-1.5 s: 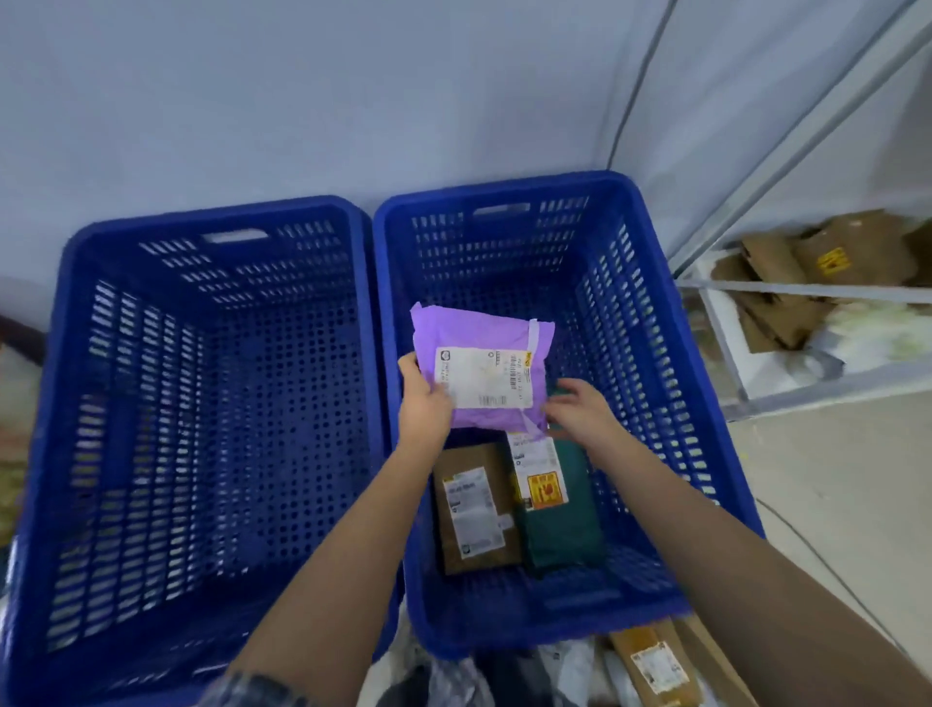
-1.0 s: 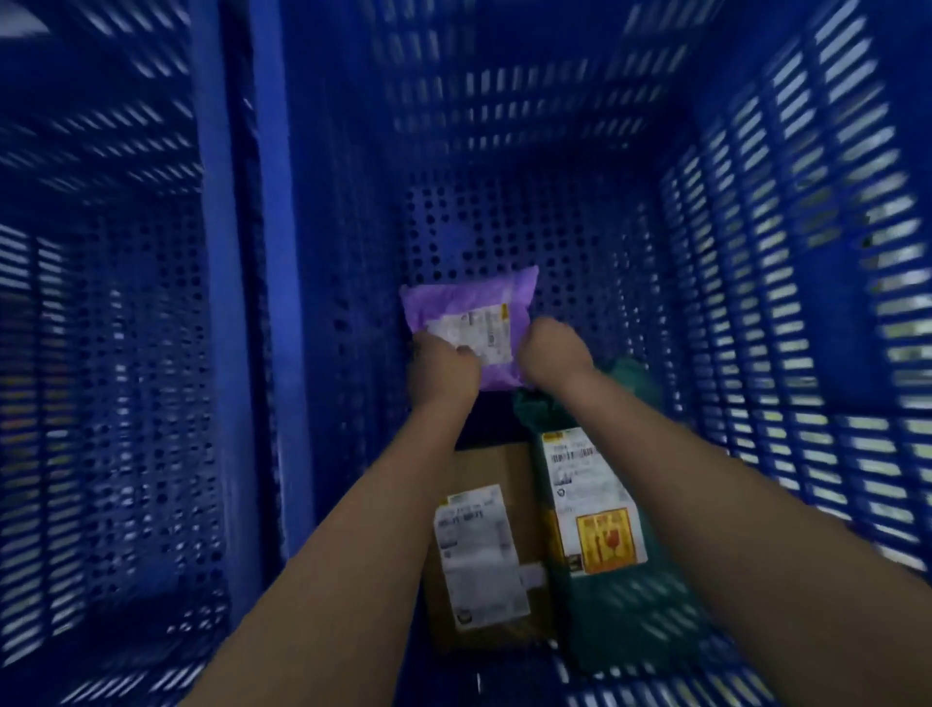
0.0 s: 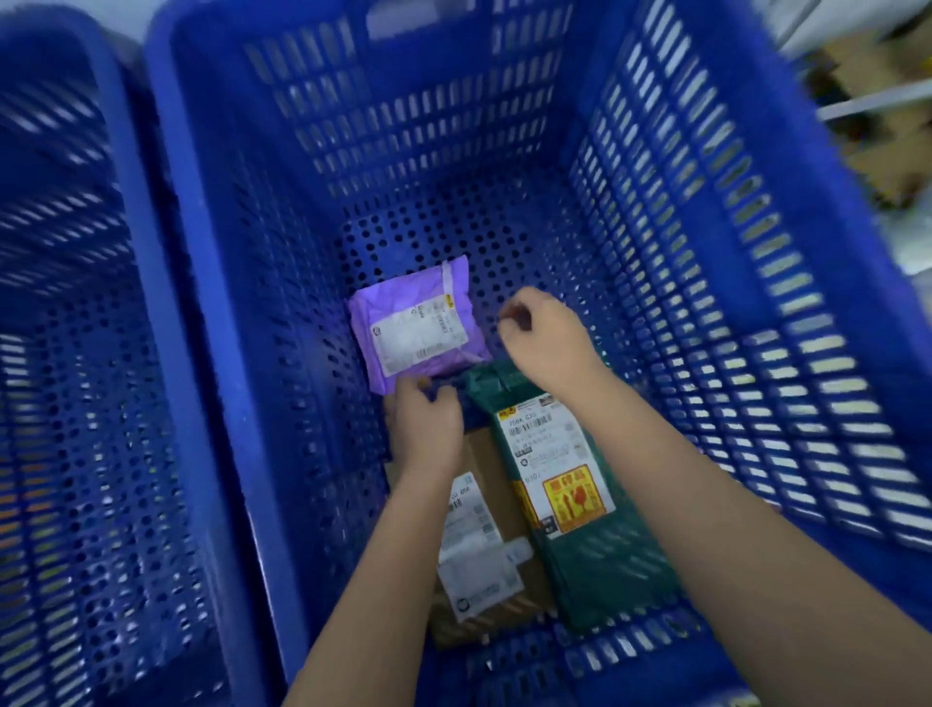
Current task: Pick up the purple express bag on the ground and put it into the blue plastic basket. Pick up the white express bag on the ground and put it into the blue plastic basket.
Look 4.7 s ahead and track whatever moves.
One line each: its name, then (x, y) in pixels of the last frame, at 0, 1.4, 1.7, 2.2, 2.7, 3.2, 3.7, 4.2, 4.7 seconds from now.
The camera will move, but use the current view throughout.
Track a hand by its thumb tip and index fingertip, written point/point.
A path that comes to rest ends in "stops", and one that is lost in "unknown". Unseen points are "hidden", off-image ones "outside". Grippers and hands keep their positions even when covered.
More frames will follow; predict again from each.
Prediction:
white express bag: hidden outside outside (609, 681) outside outside hidden hidden hidden
left hand: (438, 386)/(429, 378) outside outside (580, 677)/(567, 670) outside outside unknown
right hand: (504, 316)/(501, 314) outside outside (600, 698)/(660, 661) outside outside unknown

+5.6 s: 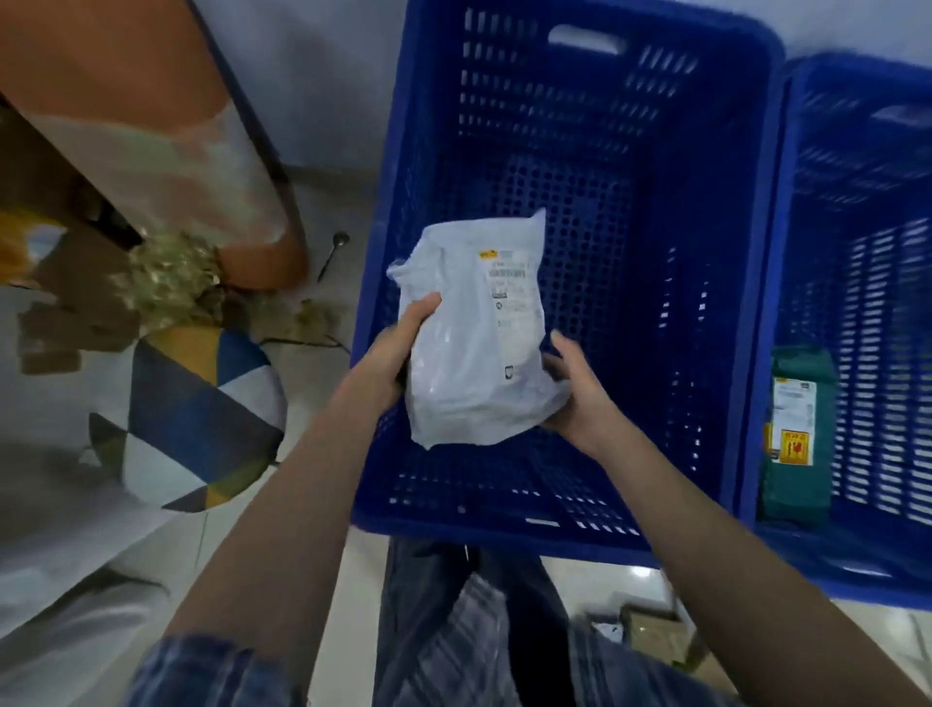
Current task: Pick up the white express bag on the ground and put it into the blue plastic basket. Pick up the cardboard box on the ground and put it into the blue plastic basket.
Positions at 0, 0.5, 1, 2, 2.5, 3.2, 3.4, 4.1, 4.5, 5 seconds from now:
white express bag: (476, 329) (450, 378) (458, 377) stops
cardboard box with yellow tape: (749, 585) (749, 585) (749, 585) (749, 585) (749, 585) (749, 585) (749, 582) (860, 681) outside outside
left hand: (451, 297)/(455, 316) (434, 379)/(423, 372) (454, 414)/(424, 395) outside/(794, 699) (804, 673)/(787, 627) (800, 588)/(799, 529) (791, 571)/(797, 523) (912, 663)/(891, 622) outside outside
right hand: (539, 330)/(511, 350) (444, 397)/(467, 386) (521, 416)/(535, 407) outside outside (779, 662)/(776, 658) (749, 634)/(743, 628) outside/(851, 672) outside outside

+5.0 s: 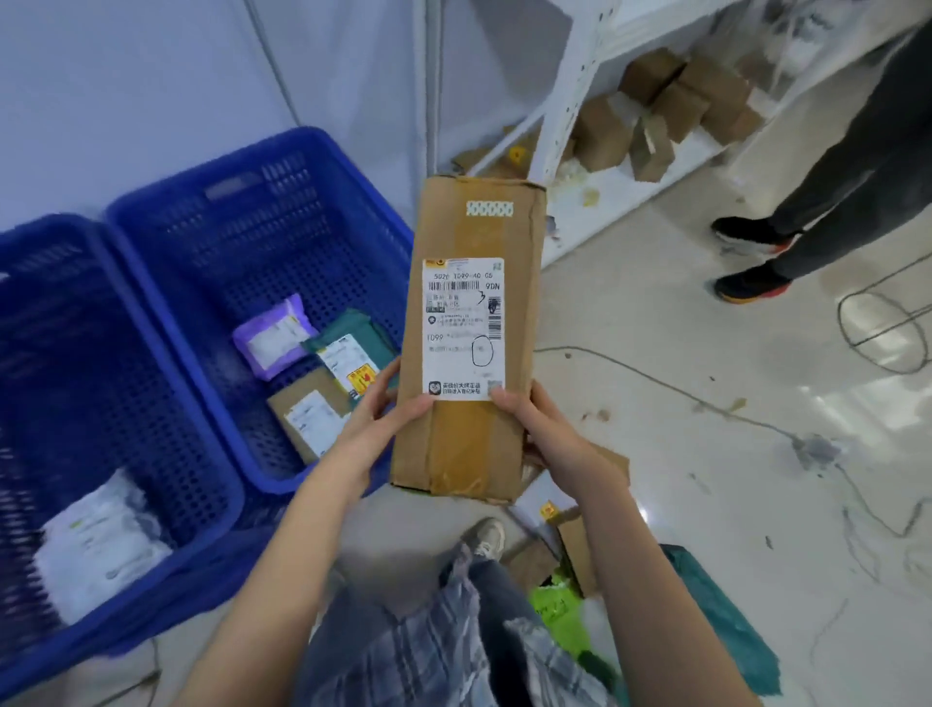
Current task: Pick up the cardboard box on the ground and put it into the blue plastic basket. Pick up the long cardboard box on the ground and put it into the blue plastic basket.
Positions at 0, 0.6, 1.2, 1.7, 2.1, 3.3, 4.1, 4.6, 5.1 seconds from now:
cardboard box with yellow tape: (469, 337) outside (105, 486) (151, 500) (114, 490) hidden hidden hidden hidden
left hand: (434, 396)/(413, 355) outside (121, 539)/(97, 512) (157, 556)/(156, 548) (130, 508)/(96, 505) (471, 504)/(460, 478) (519, 478)/(516, 451) (545, 462)/(550, 425) (552, 461)/(561, 429)
right hand: (488, 390)/(496, 371) outside/(68, 482) (143, 499)/(154, 457) (191, 530)/(206, 494) (106, 487)/(107, 480) (562, 641)/(560, 642) (567, 548)/(568, 548) (574, 493)/(568, 495) (569, 478)/(565, 480)

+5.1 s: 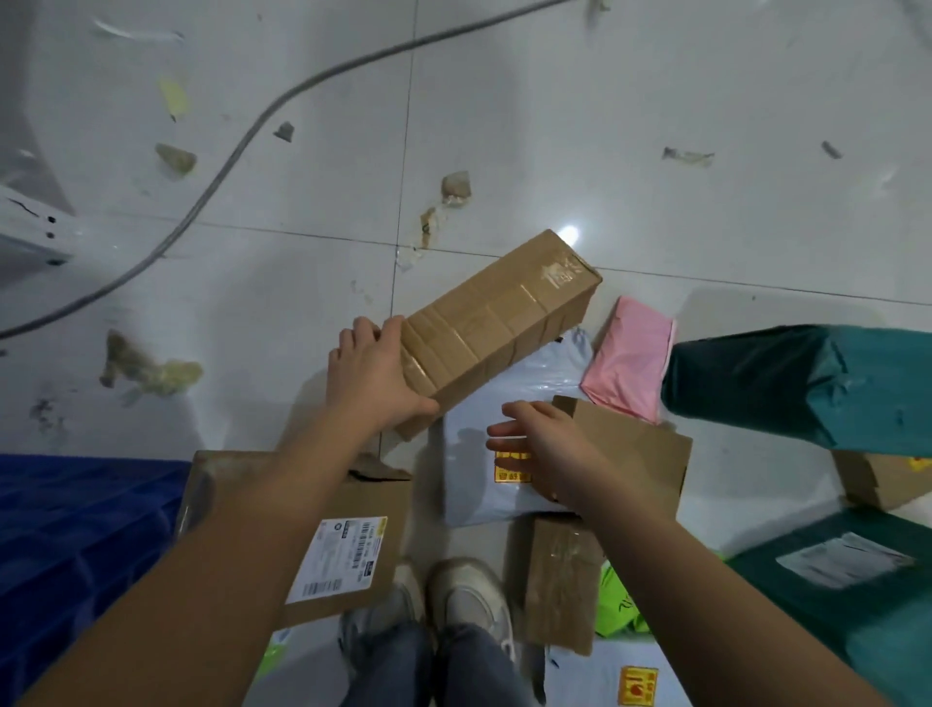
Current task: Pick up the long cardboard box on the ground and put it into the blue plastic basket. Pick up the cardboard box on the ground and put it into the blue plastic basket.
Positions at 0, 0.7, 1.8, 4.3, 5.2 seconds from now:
long cardboard box with fragile sticker: (488, 328) (671, 377) hidden hidden hidden
left hand: (440, 399)/(402, 313) outside/(408, 477) unknown
right hand: (501, 404)/(496, 409) outside/(767, 555) unknown

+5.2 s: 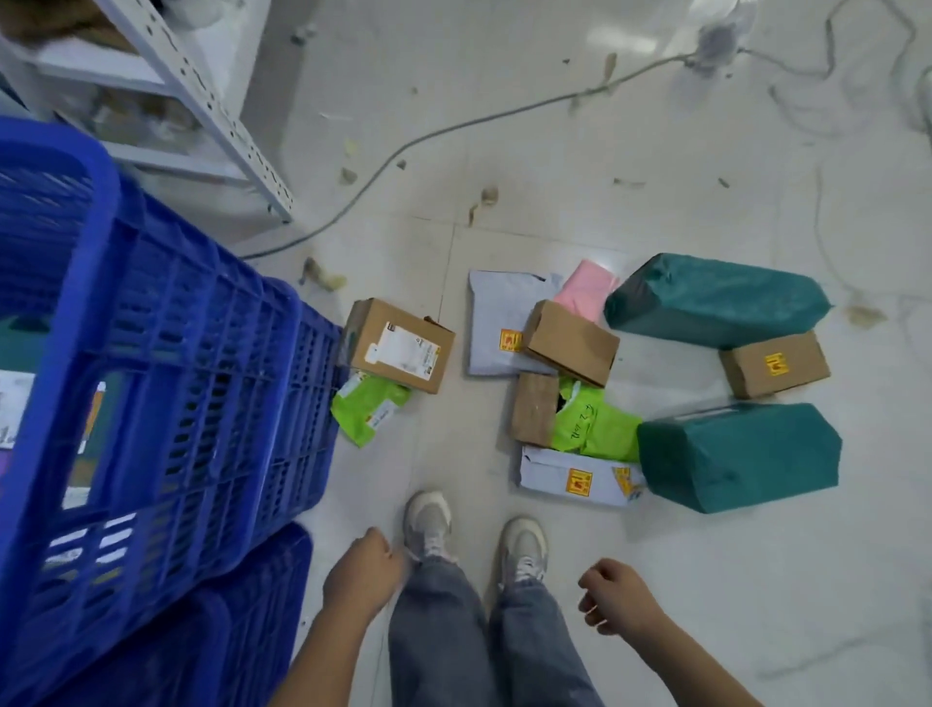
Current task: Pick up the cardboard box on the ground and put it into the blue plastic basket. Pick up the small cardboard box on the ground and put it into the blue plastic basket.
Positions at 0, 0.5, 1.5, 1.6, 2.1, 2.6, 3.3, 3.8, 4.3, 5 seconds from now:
flat cardboard box with white label: (399, 347) (399, 347) (406, 311) (403, 281) (200, 66) outside outside (31, 538) outside hidden
left hand: (394, 547)/(383, 554) (373, 411)/(371, 411) (384, 317)/(368, 313) (388, 297)/(363, 282) (82, 98)/(97, 101) outside outside outside outside (386, 436)/(371, 394)
right hand: (588, 585)/(586, 596) (506, 420)/(507, 425) (424, 324)/(451, 312) (421, 299)/(452, 289) outside/(291, 49) outside outside (0, 533)/(52, 487) outside (581, 456)/(582, 455)

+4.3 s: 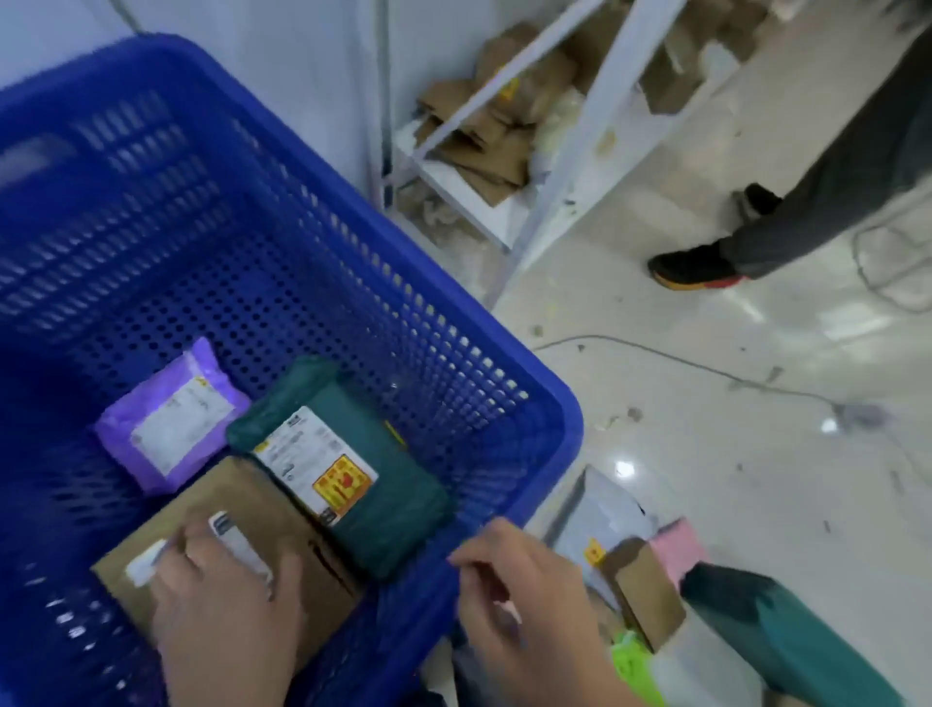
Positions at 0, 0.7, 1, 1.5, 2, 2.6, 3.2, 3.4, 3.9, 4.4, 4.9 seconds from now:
flat cardboard box with white label: (226, 568) hidden hidden hidden hidden hidden (241, 581) stops
small cardboard box with torn label: (590, 643) (590, 643) (590, 643) (590, 643) (594, 640) (703, 661) (785, 613) (745, 619) (406, 535) (198, 635) (184, 674)
left hand: (292, 571)/(201, 547) (554, 674)/(555, 619) (585, 663)/(560, 623) (621, 673)/(591, 626) (594, 683)/(571, 614) (678, 660)/(694, 683) (731, 649)/(693, 581) (671, 597)/(673, 533) (423, 577)/(374, 495) (222, 622)/(207, 610) outside/(174, 676)
right hand: (461, 563)/(448, 560) outside outside outside (600, 686)/(587, 682) (721, 699)/(678, 675) (778, 653)/(740, 603) (828, 609)/(777, 545) (454, 607)/(479, 551) (220, 625)/(219, 582) (212, 675)/(227, 612)

